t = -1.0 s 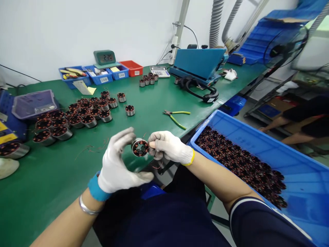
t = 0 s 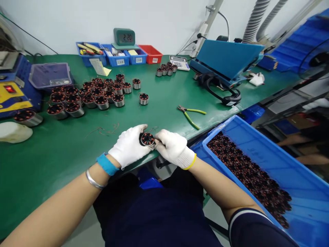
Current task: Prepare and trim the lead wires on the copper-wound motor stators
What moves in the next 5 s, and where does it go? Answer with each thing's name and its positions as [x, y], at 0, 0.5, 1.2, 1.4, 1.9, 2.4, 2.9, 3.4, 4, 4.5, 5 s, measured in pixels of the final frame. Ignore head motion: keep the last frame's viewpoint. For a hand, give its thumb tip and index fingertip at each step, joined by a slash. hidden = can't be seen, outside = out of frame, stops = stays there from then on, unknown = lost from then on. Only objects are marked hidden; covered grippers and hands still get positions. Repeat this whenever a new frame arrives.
copper-wound motor stator: [147, 140] [147, 142] [147, 144] [146, 142] [145, 143] [144, 140] [143, 142] [142, 142] [143, 143] [149, 135] [151, 147]
left hand: [152, 144]/[146, 126] [151, 147]/[148, 137] [149, 149]/[148, 123] [150, 138]/[144, 137] [157, 144]/[142, 134] [152, 145]/[142, 136] [147, 148]/[145, 138] [146, 149]/[144, 138] [147, 150]/[145, 140] [151, 146]/[150, 125] [144, 129]/[140, 137]
right hand: [157, 141]/[156, 139] [170, 148]/[168, 147] [162, 126]/[165, 115] [152, 141]/[151, 127] [153, 135]/[150, 123] [156, 136]/[155, 137] [153, 132]/[151, 133] [153, 151]/[150, 146] [153, 142]/[153, 140] [160, 140]/[158, 141] [162, 142]/[163, 146]

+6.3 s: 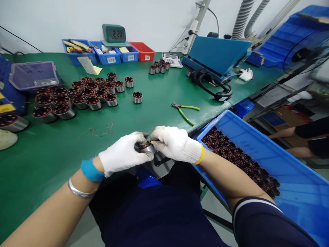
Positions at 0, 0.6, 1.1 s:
copper-wound motor stator: [145, 149] [141, 142] [142, 140]
left hand: [152, 153]/[150, 151] [140, 145]/[141, 140] [144, 142]/[141, 140]
right hand: [155, 142]/[154, 142] [168, 131]/[168, 124] [147, 140]/[144, 132]

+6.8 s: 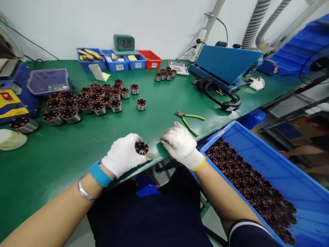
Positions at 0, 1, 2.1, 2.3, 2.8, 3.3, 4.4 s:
copper-wound motor stator: [142, 149] [140, 149] [135, 141] [142, 137] [151, 133] [152, 129] [128, 148]
left hand: [151, 152]/[140, 143] [148, 149]/[134, 147] [144, 141]/[129, 138] [146, 143]/[135, 137] [128, 123]/[133, 132] [134, 149]/[112, 164] [141, 151]/[125, 130]
right hand: [161, 142]/[162, 142] [161, 138]/[159, 135] [143, 135]/[142, 136] [141, 133]/[141, 130] [151, 127]/[149, 124] [152, 121]/[150, 122] [167, 111]/[176, 102]

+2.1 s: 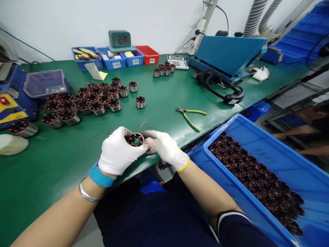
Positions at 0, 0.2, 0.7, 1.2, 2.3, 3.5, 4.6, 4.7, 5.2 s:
copper-wound motor stator: [136, 141] [143, 136] [152, 132] [153, 127] [129, 148] [125, 138] [129, 138] [129, 138] [126, 139]
green-handled cutting pliers: [189, 115] [189, 115] [189, 115] [189, 115] [189, 115] [171, 115] [147, 139] [144, 143] [145, 139]
left hand: [145, 140]/[129, 138] [147, 142]/[136, 137] [127, 123]/[133, 131] [135, 148]/[113, 164] [142, 150]/[125, 130] [132, 140]/[127, 138] [132, 140]/[129, 139] [132, 140]/[129, 140] [133, 140]/[126, 136]
right hand: [143, 134]/[142, 135] [142, 132]/[141, 129] [151, 125]/[149, 122] [152, 119]/[150, 121] [166, 108]/[175, 98] [173, 125]/[172, 109] unknown

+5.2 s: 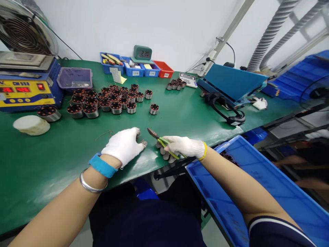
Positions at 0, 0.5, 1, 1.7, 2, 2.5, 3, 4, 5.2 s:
copper-wound motor stator: [138, 139] [140, 150] [139, 143] [142, 143] [142, 143] [136, 148] [200, 127] [191, 94] [191, 94]
green-handled cutting pliers: [162, 141] [173, 137] [171, 141] [167, 151] [165, 148] [184, 132] stops
copper-wound motor stator: [154, 109] [154, 109] [154, 109] [154, 109] [154, 109] [154, 109] [154, 109] [152, 110] [142, 156]
left hand: [144, 142]/[137, 137] [146, 142]/[139, 139] [143, 146]/[143, 140] [147, 143]/[145, 144] [147, 144]/[145, 144] [126, 110]/[124, 110] [137, 119]/[132, 117] [132, 120]/[127, 111] [150, 136]/[141, 149]
right hand: [164, 152]/[159, 147] [172, 144]/[168, 140] [170, 150]/[163, 143] [166, 162]/[159, 155] [164, 156]/[159, 153] [132, 159]/[133, 146] [193, 129]/[196, 127] [150, 113]/[152, 109] [138, 167]/[146, 152]

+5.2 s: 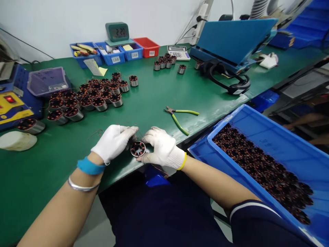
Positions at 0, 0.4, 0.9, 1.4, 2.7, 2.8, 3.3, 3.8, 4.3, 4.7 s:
copper-wound motor stator: [138, 149] [142, 144] [141, 141] [141, 142] [144, 143] [144, 144] [143, 142] [145, 146] [148, 144] [148, 145]
left hand: [139, 127]/[133, 143] [135, 132]/[134, 123] [145, 147]/[142, 133] [146, 142]/[137, 135] [150, 145]/[149, 139] [150, 146]/[147, 140] [153, 149]/[144, 142] [148, 146]/[147, 144] [147, 144]/[144, 146] [147, 145]/[143, 147]
right hand: [136, 161]/[142, 144] [141, 159]/[144, 136] [148, 151]/[145, 137] [153, 143]/[152, 142] [159, 143]/[153, 141] [160, 148]/[155, 147] [145, 141]/[154, 143] [152, 135]/[154, 140] [151, 137]/[154, 141] [152, 140]/[153, 144]

